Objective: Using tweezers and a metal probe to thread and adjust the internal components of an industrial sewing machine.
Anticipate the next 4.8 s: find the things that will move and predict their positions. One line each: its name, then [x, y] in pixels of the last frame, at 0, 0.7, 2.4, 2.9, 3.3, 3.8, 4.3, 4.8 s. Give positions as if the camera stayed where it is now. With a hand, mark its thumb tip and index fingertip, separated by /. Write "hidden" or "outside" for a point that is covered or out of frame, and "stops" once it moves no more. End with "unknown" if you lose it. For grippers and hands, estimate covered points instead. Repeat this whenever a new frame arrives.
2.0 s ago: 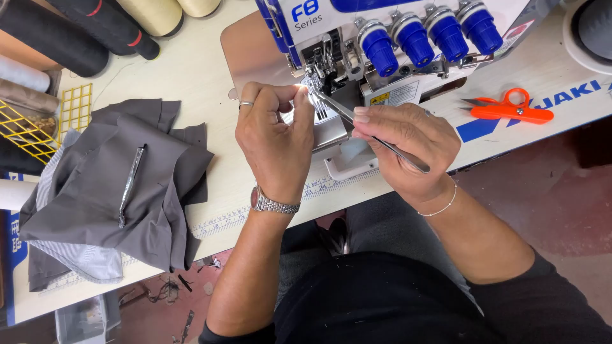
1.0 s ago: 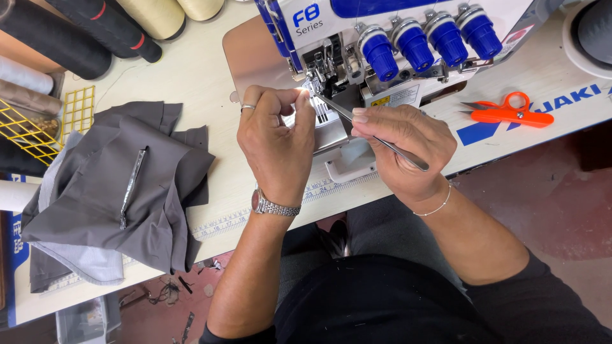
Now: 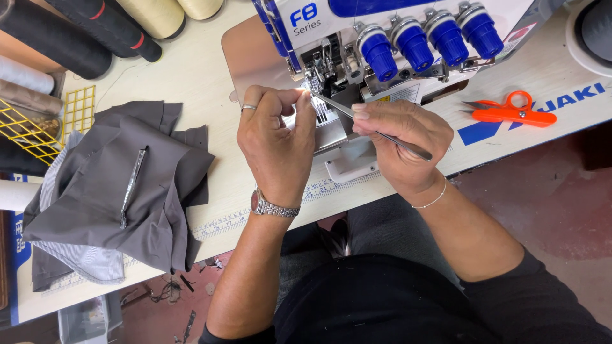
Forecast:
metal tweezers: [372, 126] [441, 174] hidden [128, 315] [188, 302] [172, 253] [177, 285] [207, 265]
off-white thread cone: hidden hidden outside [75, 245] [128, 234] [117, 280] [150, 285] [182, 275]
left hand: [300, 95]/[301, 103] [278, 157]/[279, 160] outside [4, 248]/[29, 244] [66, 303]/[81, 286] [116, 314]/[31, 281] [0, 287]/[22, 281] [2, 320]/[46, 295]
right hand: [360, 119]/[354, 121] [413, 166]/[407, 156] unknown

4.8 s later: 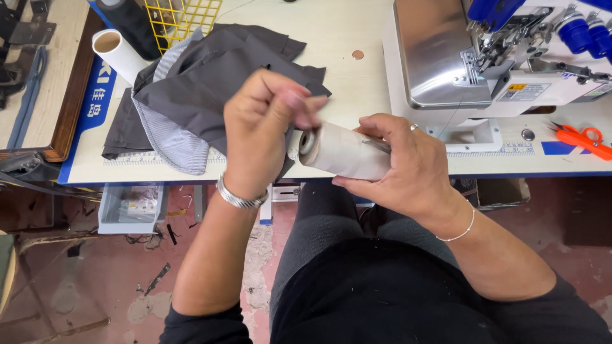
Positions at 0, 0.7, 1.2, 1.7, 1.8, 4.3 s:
metal tweezers: [378, 146] [455, 132] [429, 143] [409, 189] [417, 185] hidden
off-white thread cone: [345, 151] [416, 141] [390, 159] [372, 196] [378, 188] outside
right hand: [335, 182]/[370, 121] [428, 167]/[415, 131] [397, 183]/[383, 148] [382, 219]/[371, 173] [381, 214]/[383, 169] [409, 221]/[402, 219]

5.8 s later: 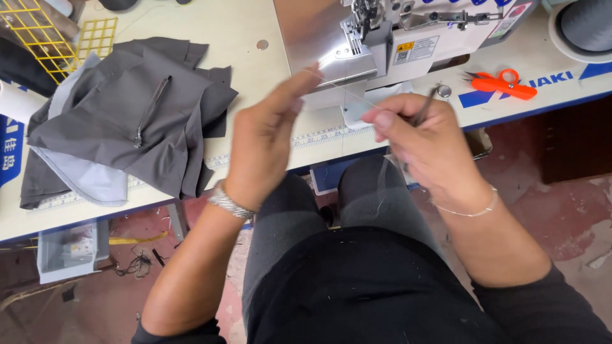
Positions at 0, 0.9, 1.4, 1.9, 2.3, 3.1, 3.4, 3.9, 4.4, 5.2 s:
metal tweezers: [418, 117] hidden hidden [440, 149] [457, 89] [448, 99] [460, 103] [461, 105] [449, 95] [428, 78]
strand of white thread: [359, 97] [315, 233] [319, 201] [322, 172] [340, 162] [355, 145] [361, 136] [362, 136] [359, 139] [352, 141]
left hand: [298, 106]/[314, 69] [291, 218]/[306, 198] [330, 194]/[348, 208] [326, 39]/[327, 41] [347, 36]/[343, 52] [354, 25]/[350, 31] [356, 22]/[350, 32] [357, 21]/[353, 29] [355, 20]/[351, 29] [351, 21]/[348, 29]
right hand: [379, 114]/[369, 114] [399, 316]/[419, 304] [385, 242]/[368, 247] [471, 111]/[423, 153] [448, 87]/[455, 77] [433, 98]/[441, 84] [445, 104]/[447, 93] [448, 106]/[441, 95] [429, 96]/[436, 79] [399, 74]/[415, 58]

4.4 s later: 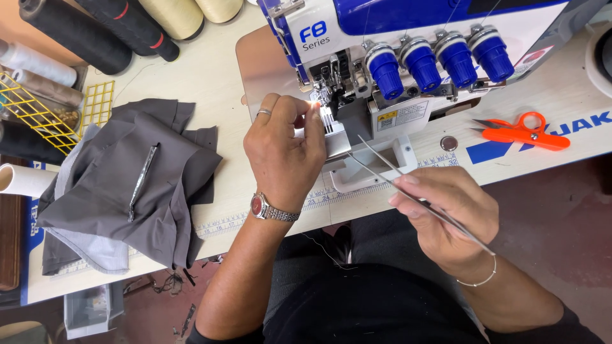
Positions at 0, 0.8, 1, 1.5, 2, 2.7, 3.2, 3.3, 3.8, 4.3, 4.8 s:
metal tweezers: [423, 201] [389, 192] [366, 184] [344, 169] [347, 166] [349, 161] [352, 166] [358, 170] [317, 172] [320, 164] [320, 162]
strand of white thread: [321, 247] [314, 249] [310, 248] [307, 245] [307, 246] [307, 246] [309, 244] [309, 244] [308, 247] [310, 246] [317, 247]
left hand: [310, 108]/[306, 120] [308, 108]/[303, 119] [308, 107]/[303, 118] [303, 109]/[304, 114] [303, 111]/[303, 114] [308, 109]/[305, 109] stops
right hand: [399, 199]/[406, 181] [358, 180]/[370, 172] [344, 161]/[343, 165] [338, 157]/[325, 152] [338, 153]/[326, 149] [339, 148]/[328, 142] [338, 150]/[332, 145] [344, 156]/[339, 149] [309, 153]/[301, 164] [313, 147]/[302, 155] [309, 145]/[301, 151]

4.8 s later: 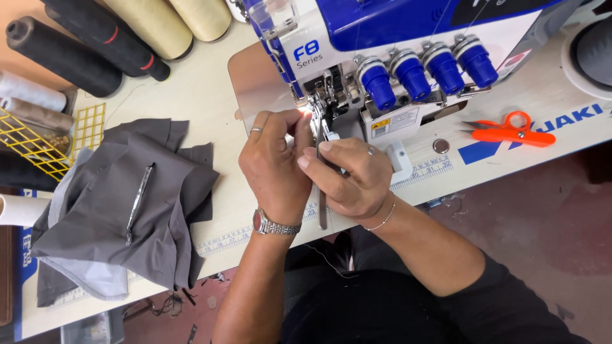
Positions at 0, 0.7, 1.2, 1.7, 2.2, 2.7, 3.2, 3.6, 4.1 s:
metal tweezers: [320, 172] [317, 181] [382, 200] [387, 198] [366, 170] [360, 166] [355, 167] [358, 164] [358, 162]
right hand: [308, 156]/[300, 162] [309, 157]/[293, 168] [361, 192]/[365, 190] [369, 190]/[370, 189] [364, 161]/[350, 163] [357, 156]/[341, 159] [352, 158]/[333, 159] [354, 154]/[337, 157] [353, 156]/[340, 160]

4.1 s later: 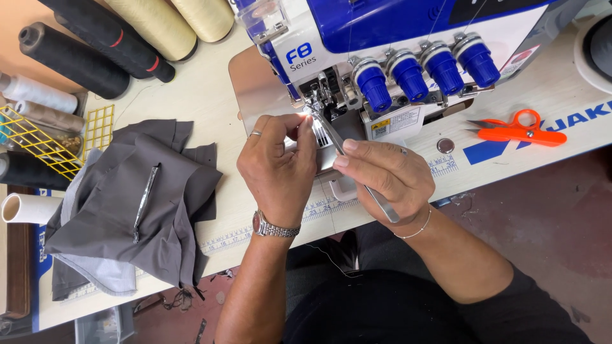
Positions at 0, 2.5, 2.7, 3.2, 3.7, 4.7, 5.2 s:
metal tweezers: [356, 164] [324, 249] [358, 268] [408, 279] [415, 270] [440, 245] [407, 187]
strand of white thread: [328, 256] hidden hidden [307, 271] [342, 260] stops
left hand: [302, 120]/[305, 121] [238, 262]/[242, 253] [213, 223]/[211, 222] [308, 142]/[304, 157] [317, 127]/[308, 154] [318, 127]/[312, 143] [315, 127]/[311, 137]
right hand: [351, 158]/[337, 162] [314, 254]/[330, 234] [344, 265]/[355, 244] [385, 286]/[393, 260] [391, 285]/[397, 259] [409, 246]/[418, 224] [375, 184]/[393, 175]

